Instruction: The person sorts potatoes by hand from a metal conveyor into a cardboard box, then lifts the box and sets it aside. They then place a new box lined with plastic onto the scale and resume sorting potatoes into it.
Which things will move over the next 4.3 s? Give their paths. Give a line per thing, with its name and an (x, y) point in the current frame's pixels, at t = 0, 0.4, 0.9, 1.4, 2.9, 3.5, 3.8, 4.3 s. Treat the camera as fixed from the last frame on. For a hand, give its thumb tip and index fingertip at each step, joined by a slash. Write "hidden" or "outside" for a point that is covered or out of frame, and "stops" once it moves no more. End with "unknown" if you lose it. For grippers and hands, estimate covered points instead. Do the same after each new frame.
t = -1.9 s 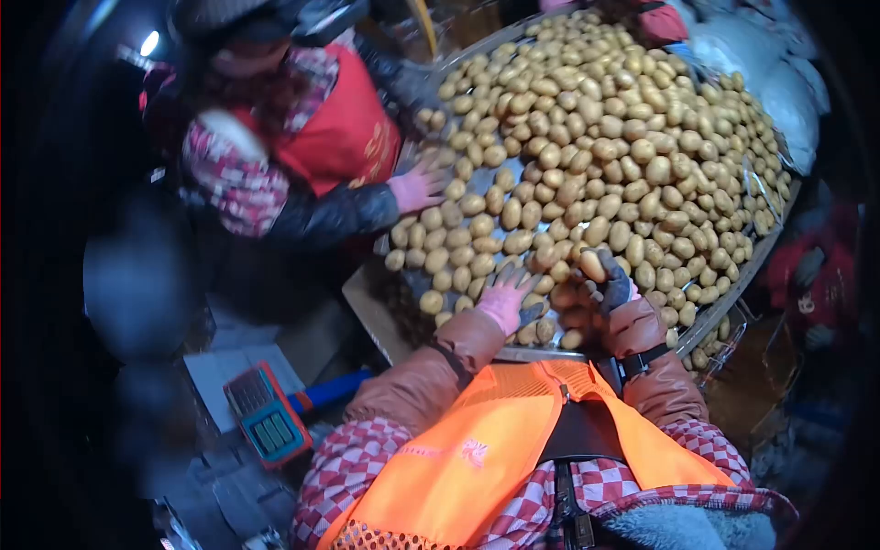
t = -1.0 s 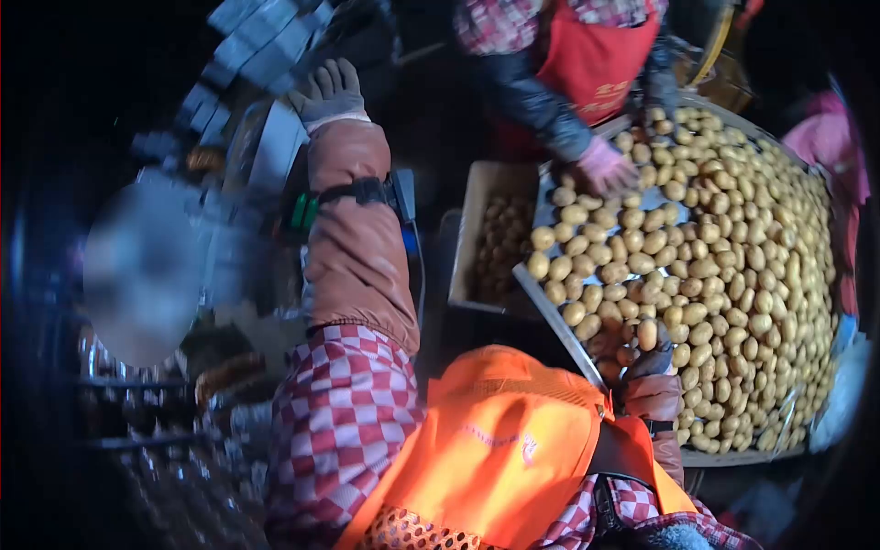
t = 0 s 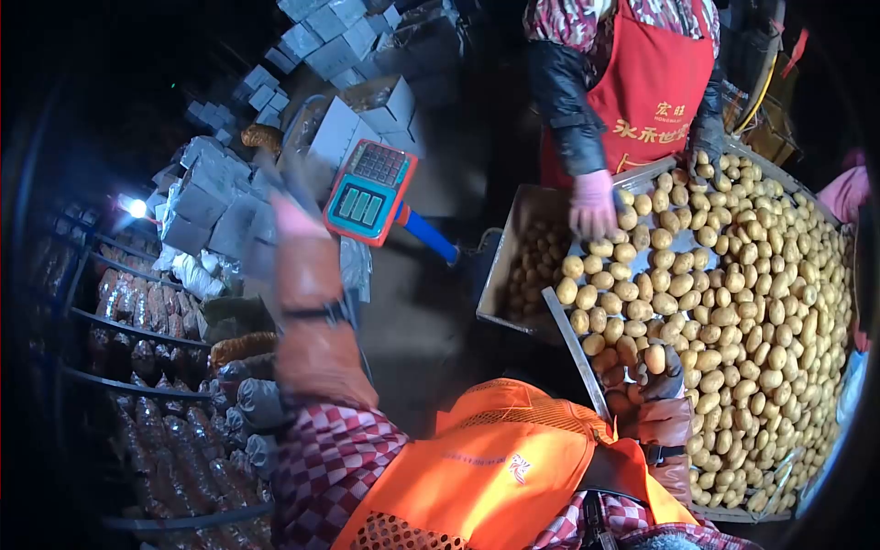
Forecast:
oval yellow potato: (655, 359) (669, 377) (687, 447) (654, 528) hidden hidden hidden hidden
left hand: (275, 169)/(282, 157) (575, 132)/(596, 125) (648, 331)/(658, 316) (673, 338)/(682, 317) (612, 317)/(629, 302) (628, 314)/(642, 293) (650, 313)/(672, 305) (614, 325)/(634, 301)
right hand: (653, 385)/(664, 368) (657, 398)/(672, 380) (688, 452)/(699, 438) (660, 522)/(673, 524) (615, 341)/(625, 325) (668, 377)/(694, 364) (653, 377)/(667, 361) (668, 343)/(693, 327)

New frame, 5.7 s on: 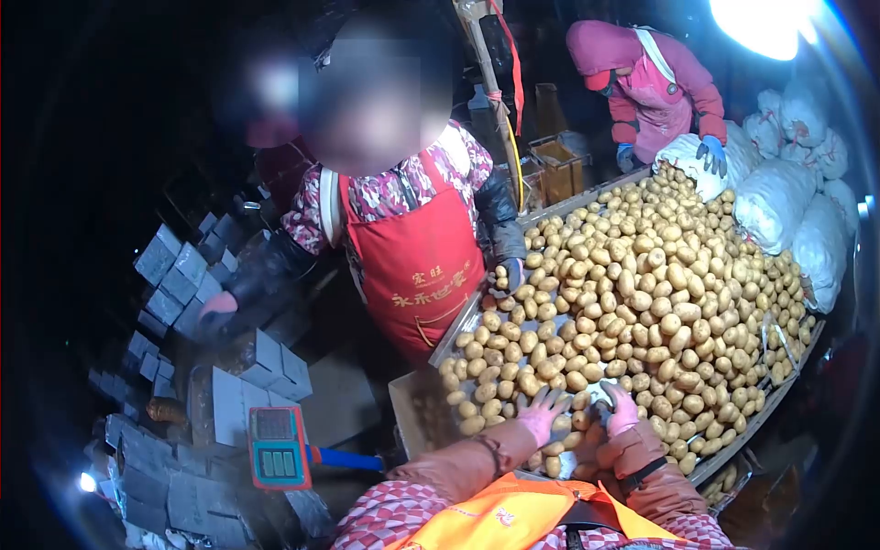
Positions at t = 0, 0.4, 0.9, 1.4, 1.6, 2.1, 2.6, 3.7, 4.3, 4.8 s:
left hand: (556, 431)/(566, 398) (499, 424)/(509, 395) (540, 443)/(544, 422) (562, 443)/(563, 413) (551, 431)/(551, 403) (534, 400)/(532, 381) (526, 396)/(538, 380) (500, 397)/(498, 393) (513, 405)/(519, 386) (560, 427)/(563, 398)
right hand: (600, 403)/(604, 384) (604, 414)/(610, 396) (580, 457)/(582, 431) (597, 440)/(596, 409) (601, 442)/(606, 417) (598, 447)/(601, 436) (594, 437)/(597, 422) (614, 427)/(623, 416) (609, 419)/(610, 405) (634, 385)/(654, 358)

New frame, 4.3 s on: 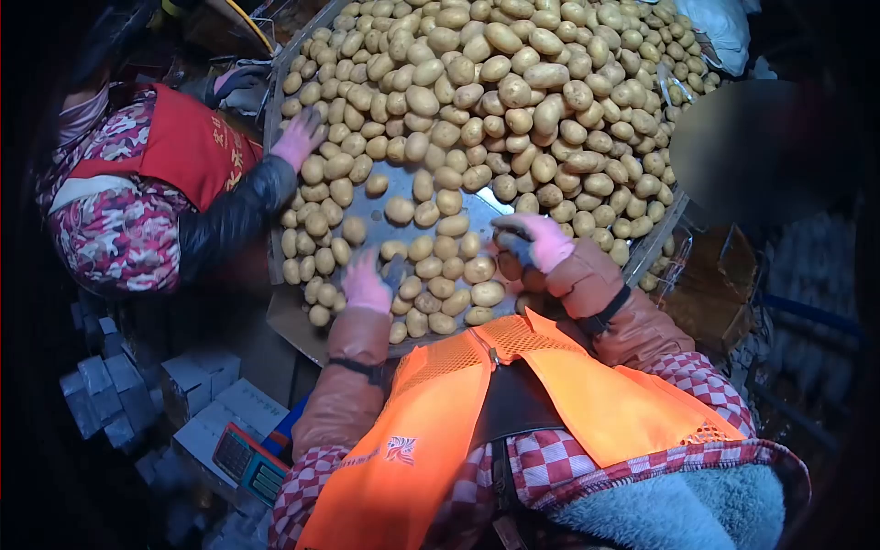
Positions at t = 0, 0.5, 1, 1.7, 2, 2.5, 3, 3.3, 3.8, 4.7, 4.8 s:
pair of large yellow potatoes: hidden hidden hidden hidden (485, 141) (596, 260) (670, 271) hidden hidden hidden hidden
left hand: (386, 272)/(378, 247) (450, 272)/(434, 237) (447, 256)/(436, 218) (435, 265)/(422, 230) (461, 276)/(455, 237) (471, 318)/(472, 280) (448, 260)/(428, 230) (411, 299)/(400, 283) (450, 281)/(436, 257) (456, 249)/(442, 217) (468, 258)/(452, 226)
right hand: (503, 242)/(496, 224) (514, 187)/(526, 146) (516, 105)/(518, 82) (483, 75)/(477, 48) (482, 137)/(467, 123) (602, 268)/(586, 239) (679, 262)/(678, 249) (618, 241)/(619, 226) (470, 282)/(460, 252) (674, 257)/(675, 240) (677, 261)/(685, 253)

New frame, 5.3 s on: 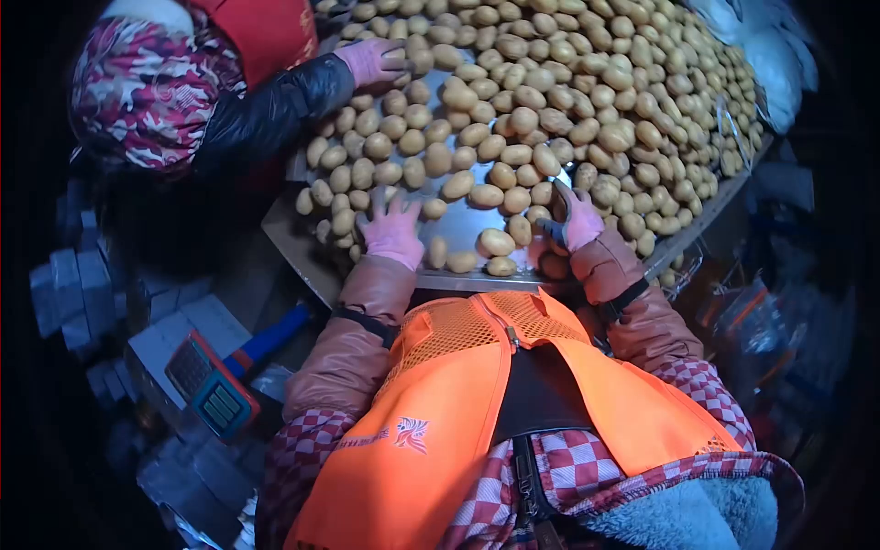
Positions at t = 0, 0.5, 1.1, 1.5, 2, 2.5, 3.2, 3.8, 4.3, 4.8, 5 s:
small yellow potato: hidden hidden hidden hidden (488, 157) (535, 216) (502, 183) (535, 258) (646, 359) hidden hidden
left hand: (410, 231)/(408, 203) (391, 251)/(384, 213) (426, 143)/(419, 111) (379, 217)/(372, 196) (382, 227)/(379, 200) (435, 142)/(438, 138) (385, 199)/(385, 187) (481, 219)/(472, 196) (379, 139)/(368, 132) (377, 202)/(381, 186) (379, 241)/(382, 222)
right hand: (543, 224)/(558, 181) (397, 222)/(388, 185) (467, 196)/(469, 154) (566, 229)/(579, 203) (495, 156)/(495, 145) (534, 200)/(529, 193) (505, 179)/(493, 164) (529, 222)/(503, 223) (651, 338)/(642, 331) (586, 246)/(583, 231) (509, 229)/(510, 214)

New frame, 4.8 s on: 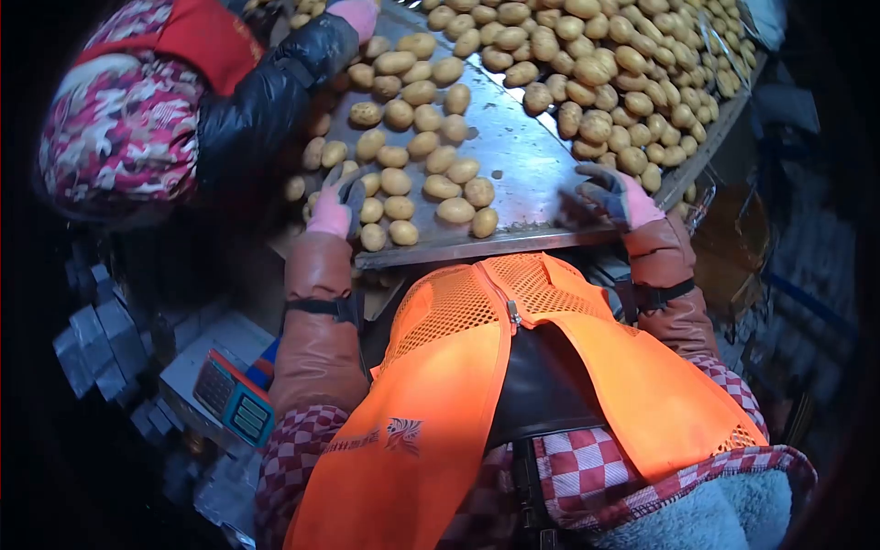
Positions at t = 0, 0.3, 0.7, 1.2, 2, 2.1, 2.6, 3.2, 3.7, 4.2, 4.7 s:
small yellow potato: hidden hidden hidden hidden hidden hidden hidden (520, 189) (460, 245) (401, 290) (503, 251)
open brown cardboard box: (291, 236) (291, 236) (291, 236) (291, 236) (291, 236) (291, 236) (291, 236) (291, 236) (337, 242) (344, 253) (331, 258)
left hand: (358, 186)/(359, 169) (367, 225)/(367, 205) (429, 188)/(424, 167) (374, 251)/(365, 229) (377, 261)/(368, 244) (409, 246)/(398, 226) (391, 206)/(388, 185) (349, 275)/(330, 269) (353, 293)/(350, 299) (333, 318)/(335, 317) (322, 234)/(294, 226)
right hand: (582, 191)/(577, 175) (498, 186)/(497, 169) (471, 150)/(454, 165) (430, 157)/(417, 139) (487, 191)/(485, 182) (457, 193)/(450, 172) (530, 162)/(524, 142) (495, 196)/(486, 180) (430, 258)/(434, 232) (387, 269)/(385, 270) (494, 225)/(485, 243)

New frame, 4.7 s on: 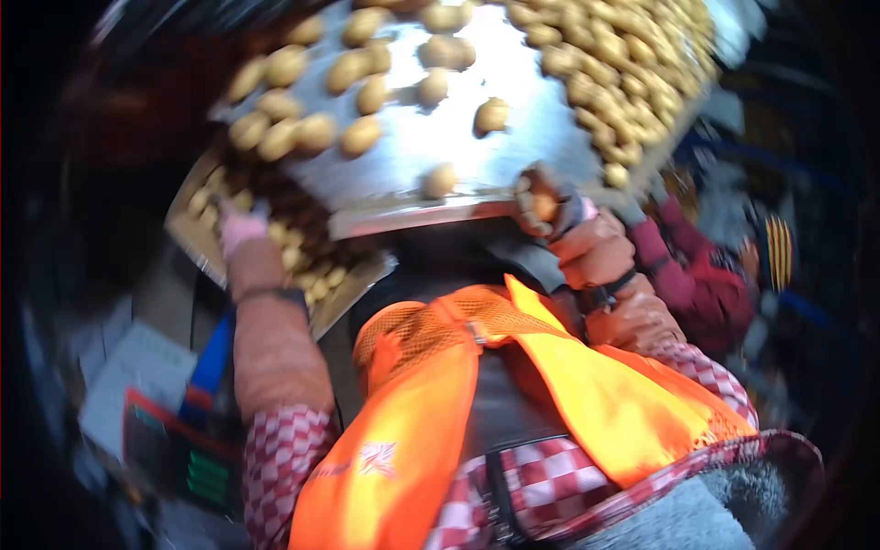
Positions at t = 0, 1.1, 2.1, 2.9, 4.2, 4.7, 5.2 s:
small yellow potato: (543, 206) hidden (378, 271) (355, 294) (405, 303) (478, 180) (416, 291)
oval yellow potato: hidden hidden hidden (326, 272) (374, 288) hidden hidden
left hand: (259, 202)/(220, 192) (285, 245)/(268, 224) (248, 210)/(236, 198) (265, 238)/(278, 247) (344, 298)/(327, 272) (321, 266)/(304, 242) (311, 277)/(299, 258)
right hand: (535, 178)/(517, 198) (420, 273)/(409, 268) (358, 248)/(349, 253) (323, 281)/(310, 265) (386, 309)/(354, 282) (463, 132)/(425, 133) (388, 281)/(375, 277)

